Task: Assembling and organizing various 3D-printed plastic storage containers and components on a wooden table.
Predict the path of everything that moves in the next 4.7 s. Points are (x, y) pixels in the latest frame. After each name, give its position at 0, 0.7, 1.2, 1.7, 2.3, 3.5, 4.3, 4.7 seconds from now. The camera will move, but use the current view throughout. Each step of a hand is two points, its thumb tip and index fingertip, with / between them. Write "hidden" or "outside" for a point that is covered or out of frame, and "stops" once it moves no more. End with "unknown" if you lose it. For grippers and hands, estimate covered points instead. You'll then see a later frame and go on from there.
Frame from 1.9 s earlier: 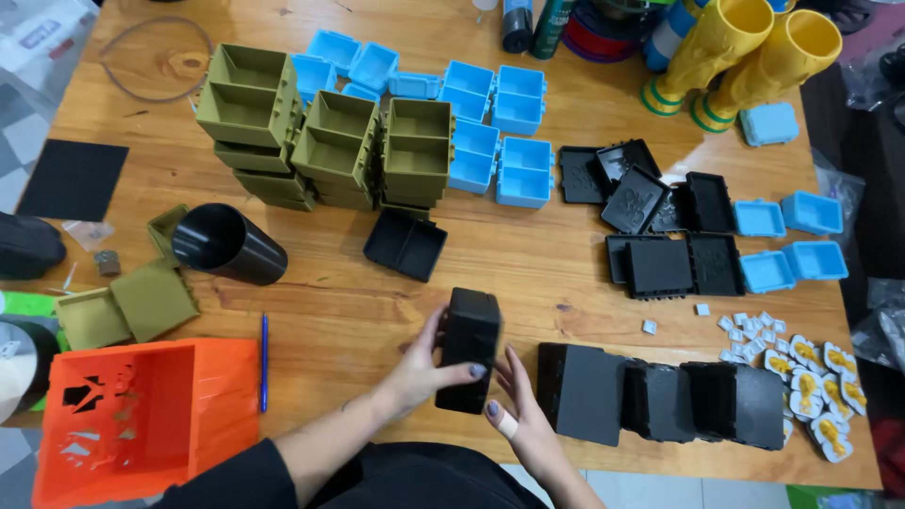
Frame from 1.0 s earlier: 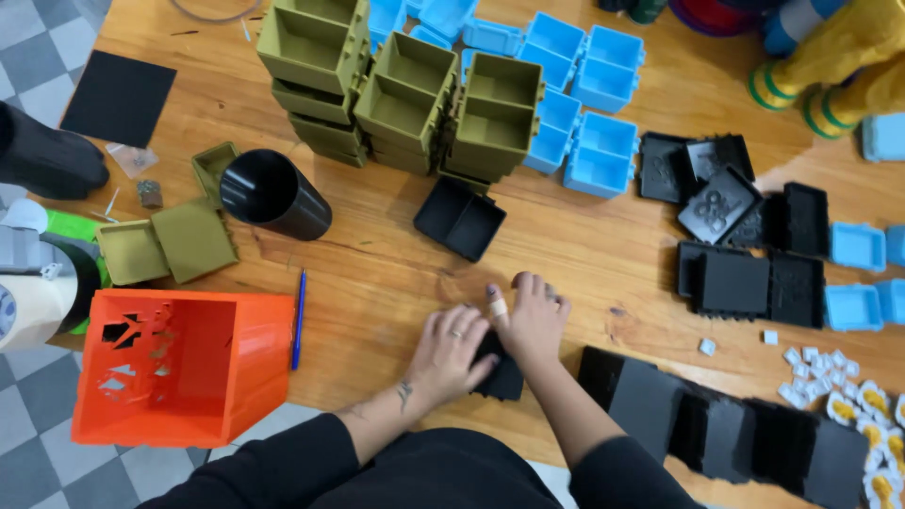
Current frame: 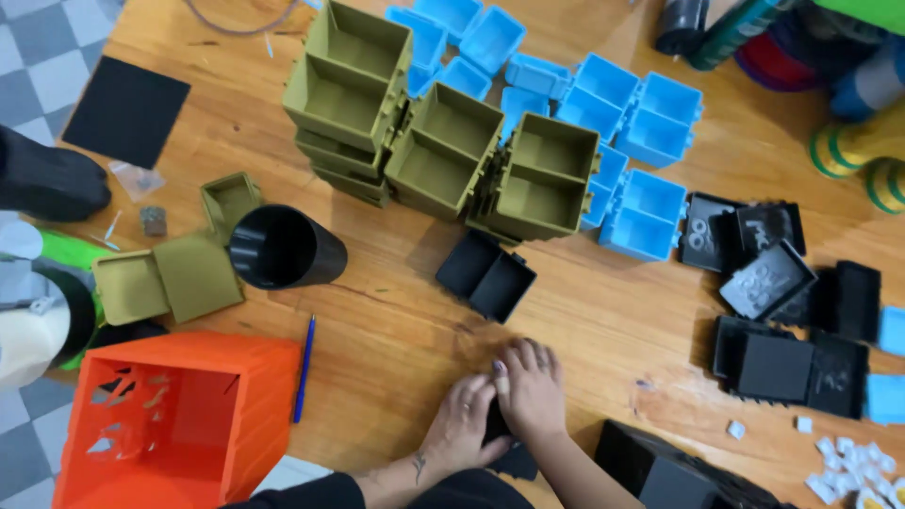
black plastic box with hinged lid: (505, 436) (507, 405) (506, 443) (500, 426) outside outside outside outside
left hand: (509, 440)/(495, 380) (556, 449)/(565, 406) (538, 443)/(541, 400) (499, 432)/(490, 378) outside/(545, 483) outside outside outside
right hand: (502, 365)/(512, 345) (501, 366)/(502, 327) (499, 372)/(512, 334) (527, 460)/(526, 444) (575, 505)/(561, 443) outside outside outside

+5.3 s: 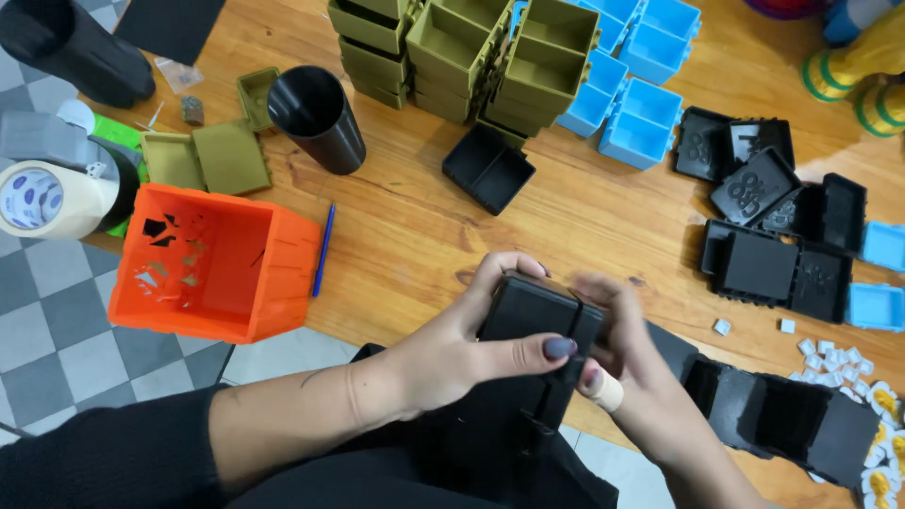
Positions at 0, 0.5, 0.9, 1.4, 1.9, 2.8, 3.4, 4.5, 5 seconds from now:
black plastic box with hinged lid: (526, 375) (603, 365) (592, 339) (536, 375) (546, 382) (477, 283) (464, 284) (500, 299) (495, 284)
left hand: (559, 353)/(545, 282) (622, 327)/(653, 256) (589, 283)/(641, 256) (568, 339)/(583, 324) (587, 340)/(580, 333) (503, 314)/(528, 284) (525, 244)/(519, 212) (488, 290)/(459, 280) (492, 300)/(469, 285)
right hand: (590, 371)/(567, 296) (763, 355)/(611, 272) (726, 303)/(592, 245) (696, 373)/(528, 301) (709, 405)/(548, 348) (452, 359)/(431, 295) (457, 348)/(433, 293) (490, 230)/(509, 233) (485, 226)/(501, 230)

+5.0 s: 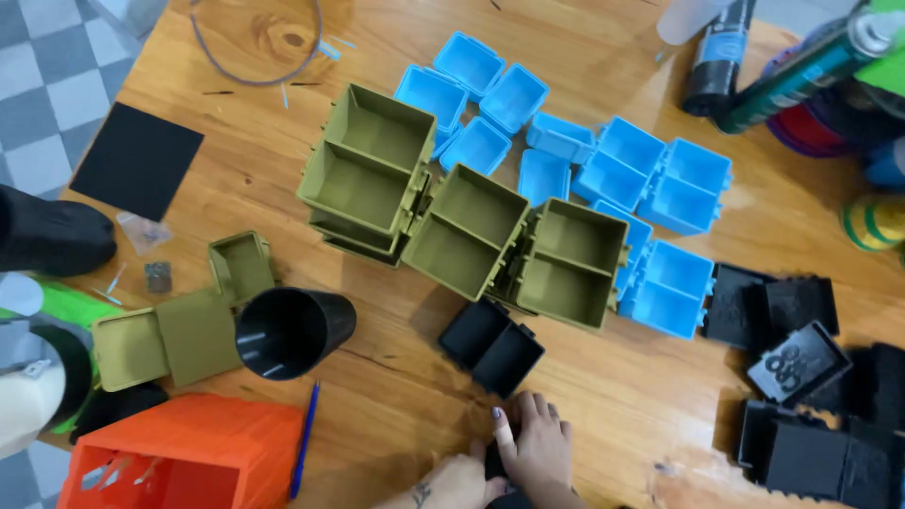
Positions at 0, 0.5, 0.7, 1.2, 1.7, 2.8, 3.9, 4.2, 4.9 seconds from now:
black plastic box with hinged lid: (509, 474) (515, 490) (499, 477) outside outside outside outside outside outside
left hand: (505, 485)/(477, 450) (504, 479)/(476, 443) (492, 451)/(464, 421) outside outside outside outside outside outside
right hand: (497, 410)/(516, 407) (507, 424)/(522, 416) outside/(535, 445) outside outside outside outside outside outside

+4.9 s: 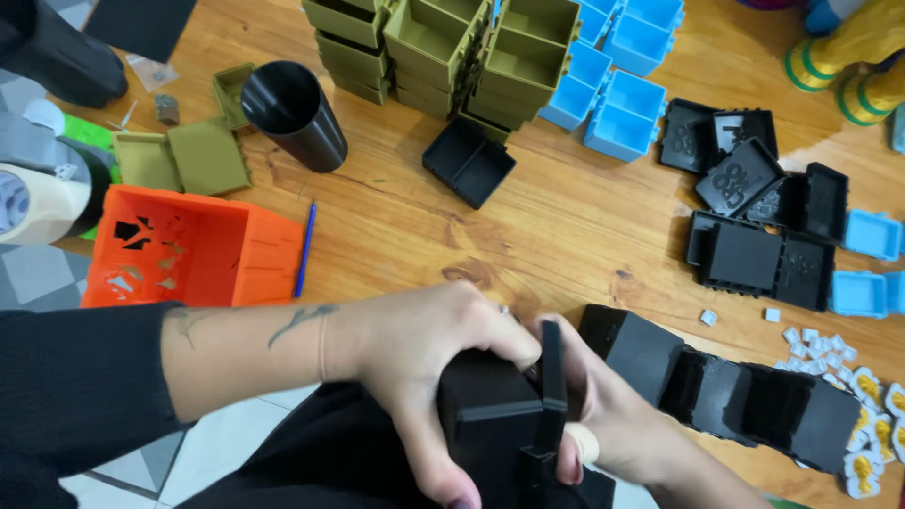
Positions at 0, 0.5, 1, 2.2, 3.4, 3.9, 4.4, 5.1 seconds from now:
black plastic box with hinged lid: (503, 421) (516, 319) (543, 361) (520, 295) (522, 267) (510, 253) (511, 254) (496, 284)
left hand: (454, 507)/(488, 397) (521, 250)/(527, 191) (522, 304)/(577, 216) (505, 312)/(499, 205) (520, 284)/(510, 270) (536, 312)/(570, 289) (551, 302)/(572, 273) (529, 237)/(525, 230)
right hand: (565, 439)/(526, 331) (605, 292)/(512, 277) (734, 358)/(576, 244) (597, 218)/(509, 208) (522, 195)/(536, 203) (492, 195)/(517, 173) (488, 195)/(507, 191) (530, 240)/(535, 229)

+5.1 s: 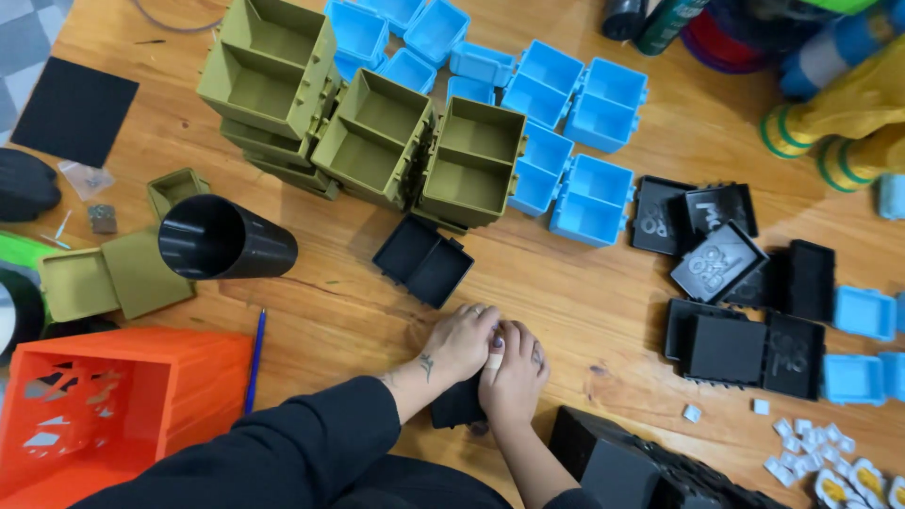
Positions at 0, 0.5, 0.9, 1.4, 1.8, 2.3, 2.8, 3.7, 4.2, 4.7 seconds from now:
black plastic box with hinged lid: (464, 392) (466, 395) (467, 408) (501, 420) (449, 499) outside outside outside outside outside
left hand: (497, 336)/(494, 325) (499, 332)/(493, 328) (462, 364)/(460, 347) (441, 420)/(448, 370) outside/(465, 418) outside/(457, 427) outside/(414, 454) outside outside outside
right hand: (498, 340)/(504, 323) (506, 340)/(509, 324) (506, 364)/(537, 337) (574, 406)/(556, 381) (547, 476)/(515, 426) outside/(488, 478) outside/(499, 500) outside outside outside/(476, 498)

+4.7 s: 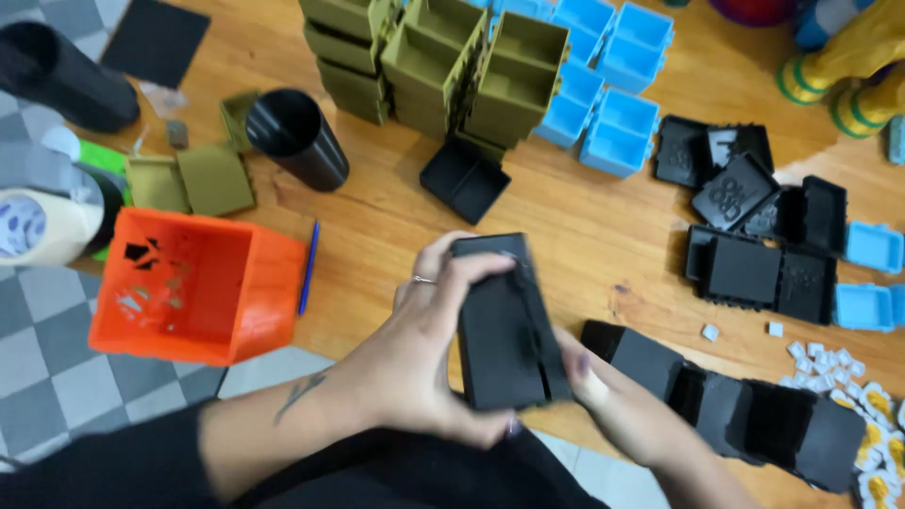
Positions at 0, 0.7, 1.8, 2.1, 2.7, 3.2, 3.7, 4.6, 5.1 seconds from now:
black plastic box with hinged lid: (506, 324) (493, 303) (505, 299) (496, 286) (495, 287) (503, 293) (529, 319) (502, 360) (480, 393)
left hand: (506, 427)/(499, 254) (482, 304)/(460, 261) (505, 299)/(496, 270) (544, 285)/(547, 258) (581, 275)/(584, 272) (554, 276)/(561, 258) (535, 341)/(527, 257) (436, 330)/(481, 325) (370, 356)/(432, 350)
right hand: (576, 359)/(525, 325) (514, 298)/(529, 293) (505, 241)/(513, 211) (508, 232)/(508, 213) (479, 294)/(480, 264) (515, 268)/(535, 238) (557, 372)/(584, 347) (600, 362)/(560, 348) (561, 365)/(553, 318)

